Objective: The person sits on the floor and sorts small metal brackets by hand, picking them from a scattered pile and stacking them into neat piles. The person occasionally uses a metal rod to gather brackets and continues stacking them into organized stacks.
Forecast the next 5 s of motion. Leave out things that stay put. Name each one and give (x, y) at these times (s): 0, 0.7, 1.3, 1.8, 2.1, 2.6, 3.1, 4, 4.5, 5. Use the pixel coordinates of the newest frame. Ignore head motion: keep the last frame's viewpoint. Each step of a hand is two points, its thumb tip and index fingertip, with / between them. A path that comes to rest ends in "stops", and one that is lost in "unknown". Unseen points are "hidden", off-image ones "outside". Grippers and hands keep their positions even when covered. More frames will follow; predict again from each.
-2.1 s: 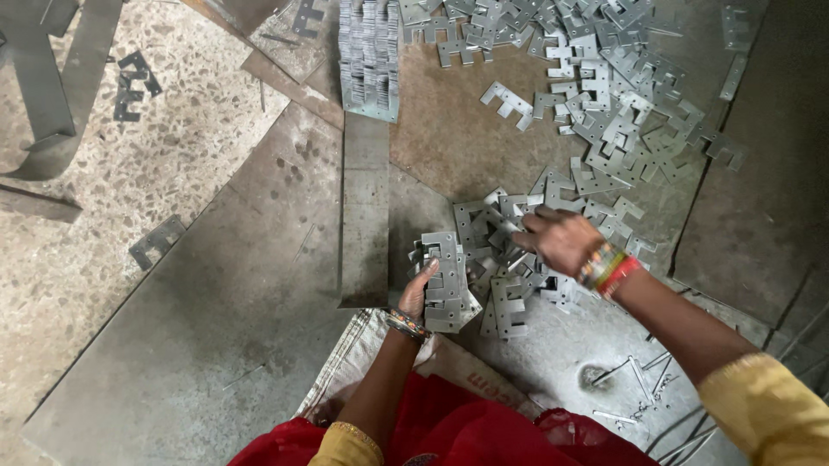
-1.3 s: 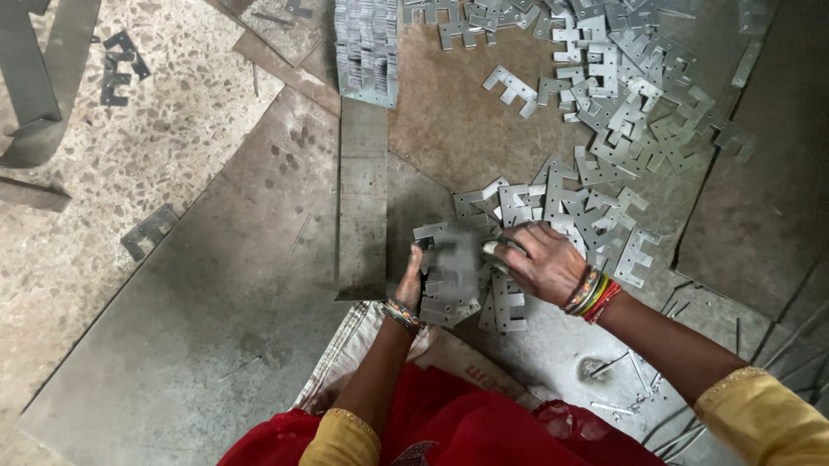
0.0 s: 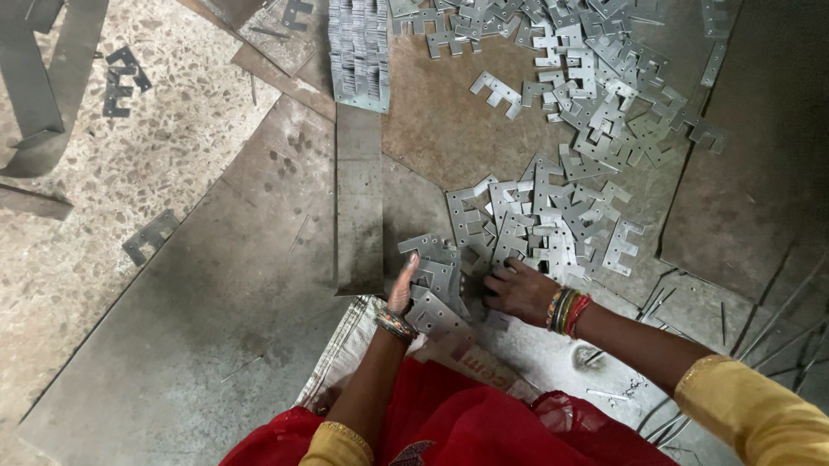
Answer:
stack of E-shaped metal plates: (434, 285) (425, 270) (405, 260) (390, 250) (378, 220) (347, 242) (342, 236) (338, 227) (350, 230) (340, 237)
left hand: (412, 256)/(435, 257) (412, 248)/(429, 247) (399, 234)/(419, 233) (385, 239)/(397, 232) (374, 252)/(361, 211) (353, 251)/(335, 221) (279, 212)/(293, 191) (280, 184)/(313, 170) (330, 213)/(314, 189) (326, 233)/(309, 230)
right hand: (506, 305)/(492, 298) (487, 313)/(477, 278) (429, 327)/(433, 313) (424, 235)/(424, 216) (402, 261)/(409, 203) (365, 260)/(363, 210) (359, 256)/(363, 195) (354, 249)/(357, 187) (362, 253)/(357, 199) (357, 255)/(356, 203)

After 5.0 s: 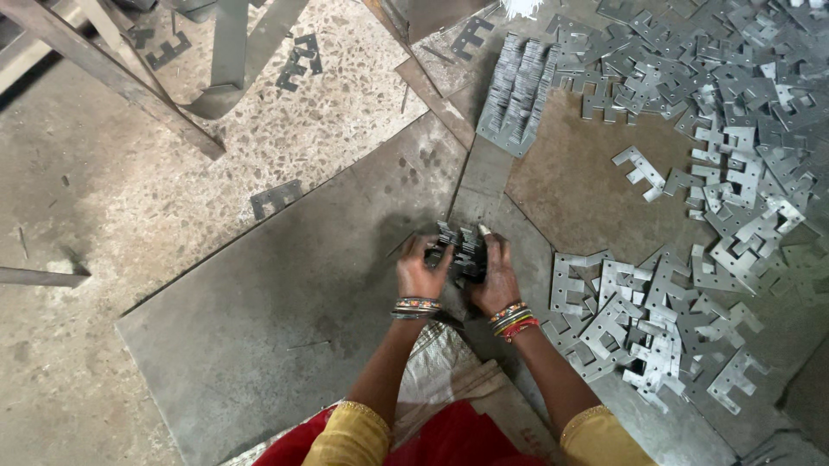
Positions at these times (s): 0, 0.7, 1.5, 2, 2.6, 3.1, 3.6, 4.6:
stack of E-shaped metal plates: (460, 254) (461, 249) (461, 246) (461, 247) (467, 249) (470, 209) (500, 141) (499, 155)
left hand: (450, 246)/(437, 238) (460, 245)/(434, 247) (426, 213)/(442, 202) (422, 204)/(456, 208) (436, 220)/(458, 221) (443, 171)/(444, 164) (476, 81)/(475, 96) (470, 95)/(475, 90)
right hand: (466, 276)/(486, 229) (469, 279)/(490, 225) (461, 277)/(503, 219) (462, 285)/(482, 233) (473, 281)/(504, 223) (484, 232)/(488, 183) (495, 170)/(543, 99) (586, 81)/(587, 72)

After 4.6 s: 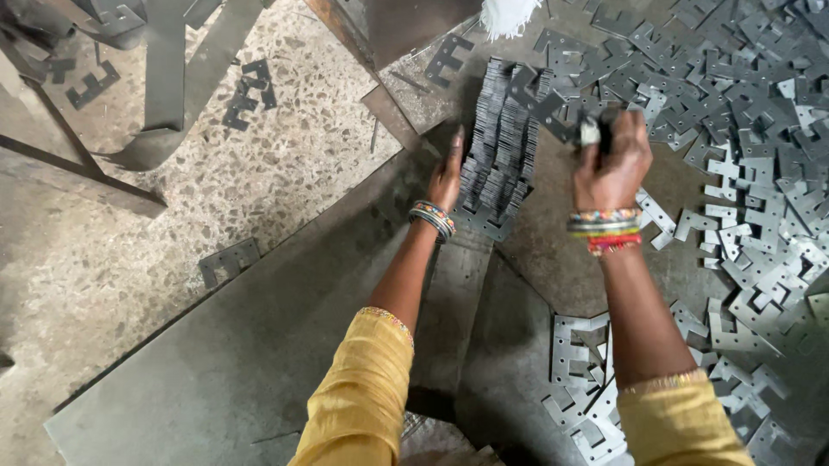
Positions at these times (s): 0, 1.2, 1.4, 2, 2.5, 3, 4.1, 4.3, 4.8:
stack of E-shaped metal plates: (491, 201) (494, 181) stops
stack of E-shaped metal plates: hidden hidden hidden hidden (632, 354) (602, 337) (623, 386) (613, 383) (585, 363)
left hand: (456, 145)/(461, 131) (471, 227)/(437, 150) (477, 235)/(445, 183) (585, 327)/(591, 323) (622, 330)/(624, 336) (612, 344)/(607, 323) (637, 377)/(628, 351) (614, 346)/(620, 350) (580, 320)/(602, 348)
right hand: (598, 144)/(600, 136) (507, 250)/(542, 189) (649, 295)/(663, 253) (689, 410)/(723, 398) (712, 371)/(722, 359) (731, 353)/(725, 351) (728, 407)/(749, 388) (712, 400)/(709, 377) (662, 364)/(676, 342)

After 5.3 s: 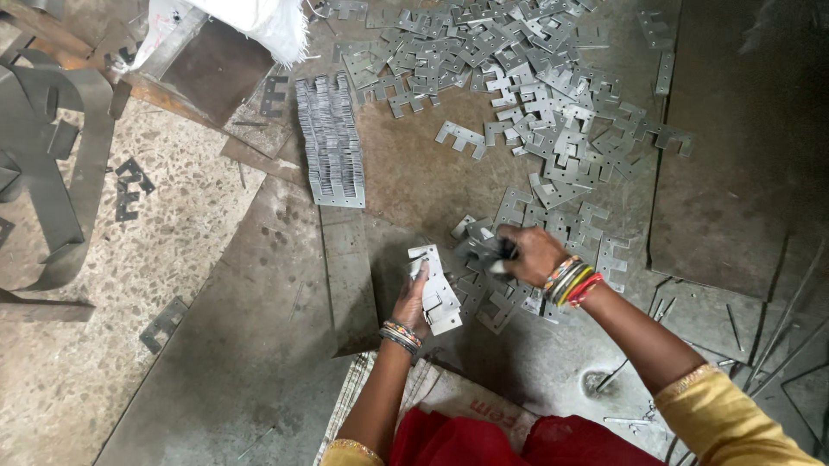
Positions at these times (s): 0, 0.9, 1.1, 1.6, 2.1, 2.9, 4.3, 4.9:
stack of E-shaped metal plates: (435, 290) (460, 292) (472, 299) (480, 300) (484, 302) (500, 297) (444, 324) (430, 325)
E-shaped metal plate with strip: hidden hidden hidden hidden hidden hidden (439, 125) (408, 147)
left hand: (423, 263)/(434, 262) (433, 265)/(469, 272) (449, 262)/(481, 272) (465, 269)/(490, 282) (456, 263)/(494, 275) (467, 262)/(508, 277) (433, 305)/(445, 306) (417, 311)/(437, 312)
right hand: (499, 268)/(504, 247) (555, 271)/(544, 247) (545, 281)/(537, 265) (578, 282)/(560, 271) (558, 234)/(562, 209) (555, 278)/(575, 257) (509, 320)/(490, 297) (471, 256)/(488, 227)

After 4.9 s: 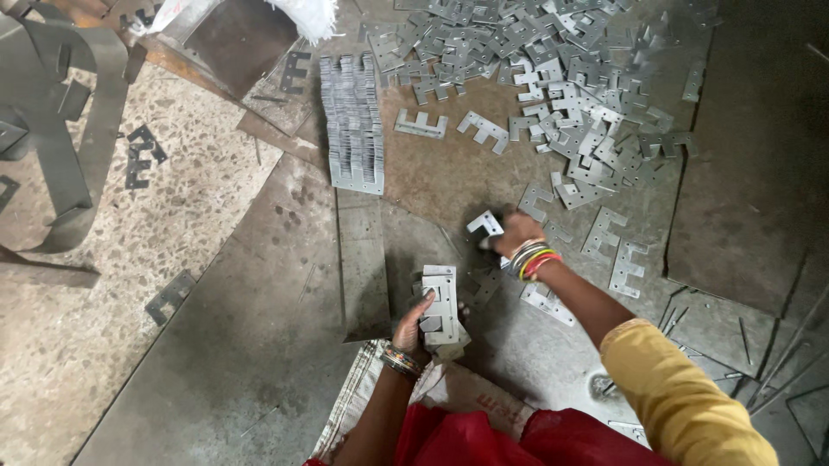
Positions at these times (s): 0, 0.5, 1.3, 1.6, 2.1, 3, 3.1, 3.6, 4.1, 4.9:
stack of E-shaped metal plates: (440, 309) (448, 302) (466, 315) (478, 321) (488, 323) (489, 328) (490, 329) (485, 327) (488, 321) (474, 323)
E-shaped metal plate: (486, 225) (453, 103) stops
E-shaped metal plate: (551, 245) (551, 245) (566, 262) (561, 273) (555, 295) (543, 323) (543, 323) (543, 323) (543, 323) hidden
E-shaped metal plate: (604, 232) (604, 232) (604, 232) (604, 232) (604, 232) (567, 279) (566, 280) hidden hidden hidden
E-shaped metal plate: (628, 268) (628, 268) (628, 268) (628, 268) (628, 268) (609, 284) (606, 283) hidden hidden hidden
left hand: (429, 294)/(448, 297) (442, 293)/(450, 287) (461, 301)/(472, 296) (474, 302)/(491, 307) (486, 309)/(504, 312) (484, 315)/(496, 319) (484, 315)/(496, 318) (476, 303)/(492, 311) (469, 292)/(493, 306) (459, 296)/(486, 309)
right hand: (485, 243)/(504, 216) (496, 298)/(478, 274) (538, 298)/(558, 265) (537, 296)/(560, 275) (549, 313)/(552, 283) (565, 315)/(570, 273) (575, 315)/(572, 276) (584, 290)/(587, 258) (570, 314)/(566, 289) (530, 332)/(555, 295)

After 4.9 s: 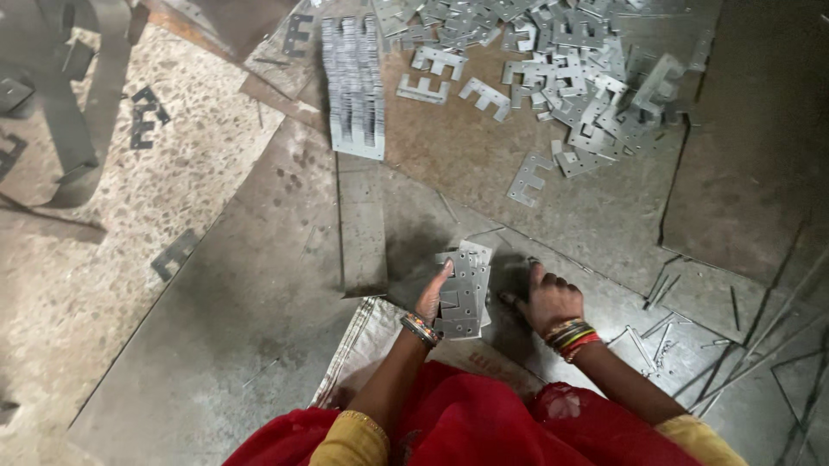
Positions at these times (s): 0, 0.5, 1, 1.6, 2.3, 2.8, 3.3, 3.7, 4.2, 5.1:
stack of E-shaped metal plates: (462, 290) (464, 312) (484, 309) (512, 305) (512, 289) (522, 294) (534, 292) (528, 299) (534, 306) (533, 324)
left hand: (449, 263)/(475, 276) (454, 284)/(475, 293) (492, 329)/(486, 308) (478, 265)/(487, 262) (479, 244)/(502, 238) (497, 253)/(517, 255) (505, 257)/(525, 250) (513, 255)/(527, 250) (513, 267)/(529, 261) (521, 342)/(530, 298)

